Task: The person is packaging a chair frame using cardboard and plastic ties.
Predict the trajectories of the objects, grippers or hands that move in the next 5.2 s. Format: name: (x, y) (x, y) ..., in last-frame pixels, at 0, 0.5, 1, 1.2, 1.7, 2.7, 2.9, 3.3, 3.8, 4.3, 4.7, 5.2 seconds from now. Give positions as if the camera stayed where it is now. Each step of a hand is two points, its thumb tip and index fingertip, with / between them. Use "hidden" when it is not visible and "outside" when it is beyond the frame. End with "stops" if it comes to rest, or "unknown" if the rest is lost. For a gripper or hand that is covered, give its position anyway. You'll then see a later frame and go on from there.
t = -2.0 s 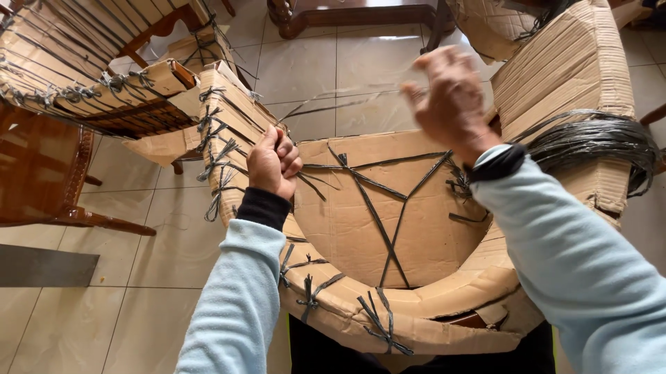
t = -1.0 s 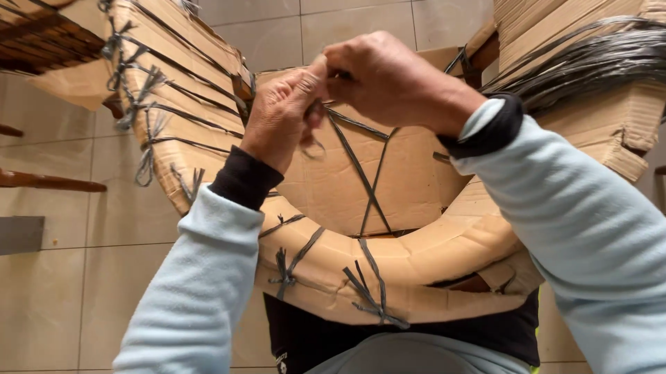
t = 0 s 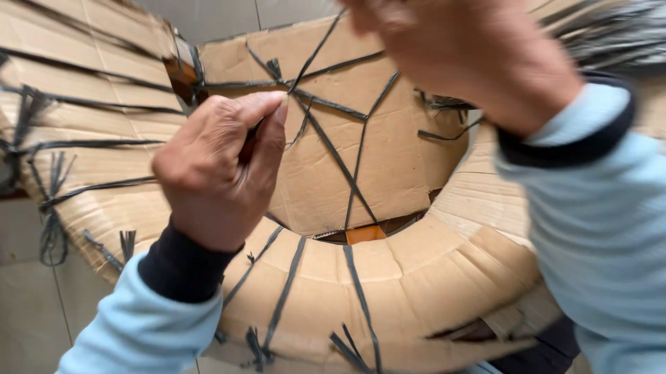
black plastic tie strand: (302, 75) (379, 137) (370, 127) hidden hidden (607, 281) outside outside outside outside outside outside
left hand: (286, 108)/(279, 97) (359, 153)/(359, 148) (374, 166)/(367, 161) (381, 159)/(374, 153) (389, 167)/(384, 159) (492, 209)/(460, 217) outside outside outside outside outside outside

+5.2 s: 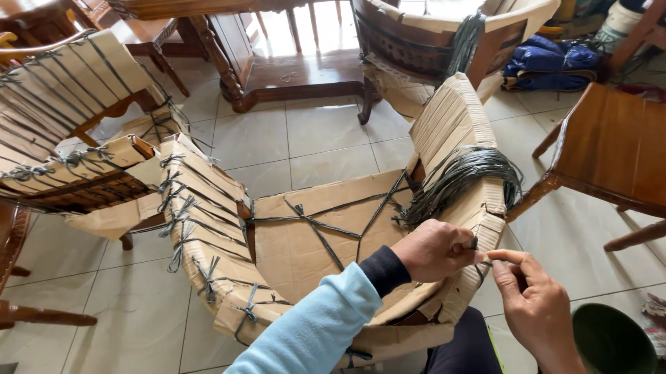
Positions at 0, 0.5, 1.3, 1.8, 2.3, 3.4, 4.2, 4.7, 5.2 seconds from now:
black plastic tie strand: (481, 266) (479, 265) (472, 266) (458, 269) (470, 260) (480, 270) (481, 266) (483, 250) (472, 242)
left hand: (478, 259)/(459, 258) (477, 253)/(458, 259) (467, 242)/(458, 255) (481, 248)/(466, 241) (466, 264)/(455, 256) (463, 240)/(460, 253) (474, 250)/(471, 257) (471, 264)/(472, 258) (473, 255)/(468, 257)
right hand: (496, 272)/(492, 260) (495, 269)/(497, 266) (469, 271)/(469, 255) (473, 267)/(461, 267) (477, 258)/(464, 262) (537, 277)/(523, 290) (551, 275)/(533, 288) (503, 244)/(492, 258) (477, 259)/(471, 244)

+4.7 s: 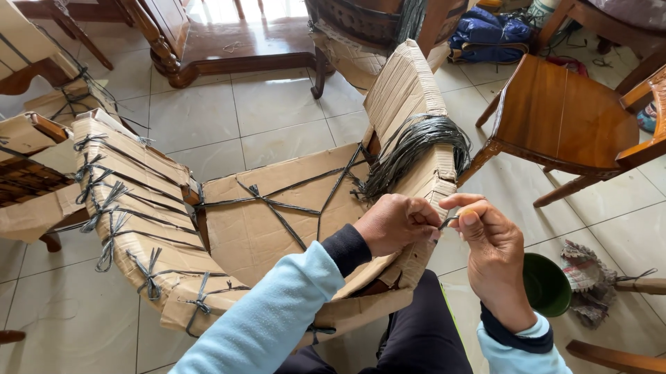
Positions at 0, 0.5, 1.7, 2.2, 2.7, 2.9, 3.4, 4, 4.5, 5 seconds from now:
black plastic tie strand: (445, 221) (434, 214) (430, 229) (430, 227) (430, 230) (430, 224) (432, 225) (430, 230) stops
left hand: (434, 236)/(435, 229) (435, 227)/(431, 229) (419, 225)/(416, 193) (422, 224)/(426, 191) (422, 226)/(422, 200) (425, 223)/(423, 217) (427, 230)/(422, 225) (409, 238)/(397, 231) (398, 184)/(388, 187) (387, 160)/(381, 167)
right hand: (465, 213)/(454, 228) (439, 230)/(433, 216) (437, 228)/(433, 218) (439, 226)/(432, 227) (438, 222)/(427, 230) (439, 219)/(427, 227) (440, 219)/(428, 228) (451, 224)/(443, 241) (480, 153)/(483, 133) (485, 107)/(477, 111)

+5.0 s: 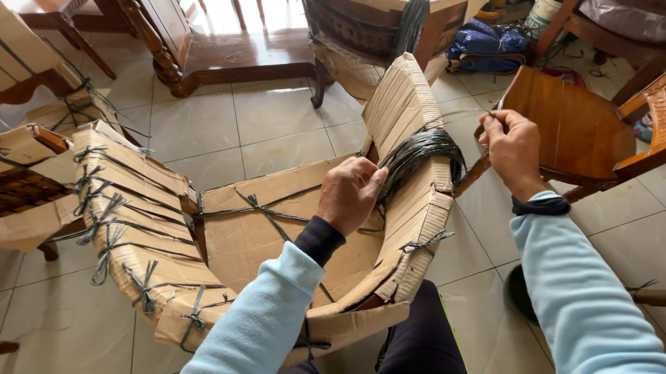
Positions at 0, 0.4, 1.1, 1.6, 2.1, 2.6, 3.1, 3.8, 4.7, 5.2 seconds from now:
black plastic tie strand: (463, 112) (401, 177) (392, 130) (386, 138) (395, 133) (421, 210) (337, 282) (331, 311) (307, 352) (268, 309)
left hand: (386, 173)/(380, 180) (405, 188)/(402, 168) (287, 106)/(292, 128) (261, 107)/(257, 124) (279, 114)/(288, 115) (322, 174)/(325, 178) (329, 179)/(327, 172) (325, 248)/(323, 242) (317, 252)/(317, 250) (335, 248)/(331, 252)
right hand: (484, 119)/(476, 123) (412, 170)/(411, 190) (502, 142)/(495, 158) (517, 148)/(502, 166) (518, 156)/(503, 172) (558, 248)/(540, 256) outside outside unknown

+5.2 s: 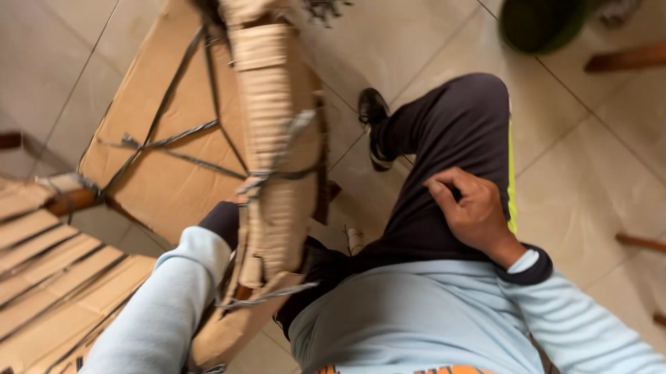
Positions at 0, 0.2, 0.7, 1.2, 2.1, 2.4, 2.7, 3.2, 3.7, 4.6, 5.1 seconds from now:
black plastic tie strand: (260, 299) (229, 277) (224, 278) (341, 211) (308, 366) (275, 351) (259, 327) (263, 321) (268, 299) (230, 333) (236, 322)
left hand: (274, 185)/(280, 183) (287, 180)/(289, 180) (267, 191)/(262, 193) (265, 199)/(254, 205) (156, 361)/(204, 353) (247, 357)/(266, 318) (276, 322)/(285, 305) (272, 337)/(267, 331) (264, 303)/(257, 300) (235, 326)/(227, 325) (233, 282)/(233, 298)
right hand: (431, 183)/(427, 188) (439, 178)/(435, 178) (320, 238)/(318, 230) (356, 209)/(358, 227) (328, 323)/(343, 336) (284, 361)/(304, 365) (245, 367)/(269, 367) (248, 318)/(250, 307) (256, 306)/(288, 290) (243, 364)/(197, 326) (239, 337)/(213, 342)

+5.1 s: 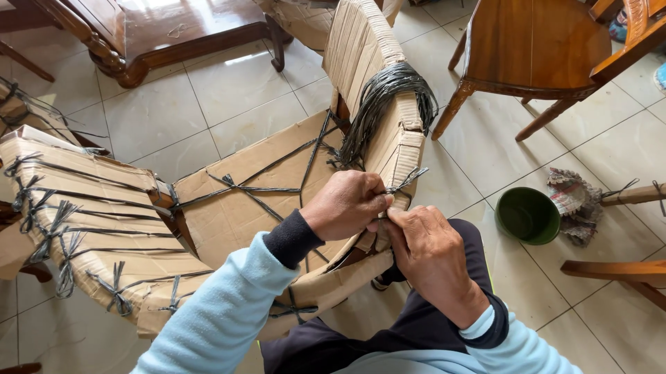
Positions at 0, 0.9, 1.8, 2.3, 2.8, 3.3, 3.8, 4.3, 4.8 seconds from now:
black plastic tie strand: (382, 220) (382, 237) (407, 236) (403, 230) (393, 223) (391, 220) (391, 230) (392, 232) (392, 235)
left hand: (389, 201)/(378, 214) (381, 233)/(368, 229) (393, 229)/(389, 244) (396, 243)/(400, 236) (394, 236)/(392, 234) (384, 227)/(379, 193) (383, 236)/(376, 209) (386, 233)/(388, 226) (387, 241)/(388, 227)
right hand: (384, 226)/(387, 210) (382, 228)/(378, 238) (430, 236)/(424, 256) (419, 230)/(408, 238) (400, 219)/(395, 220) (394, 223)/(396, 225) (395, 227)/(393, 218) (396, 232)/(392, 233) (395, 234)/(388, 233)

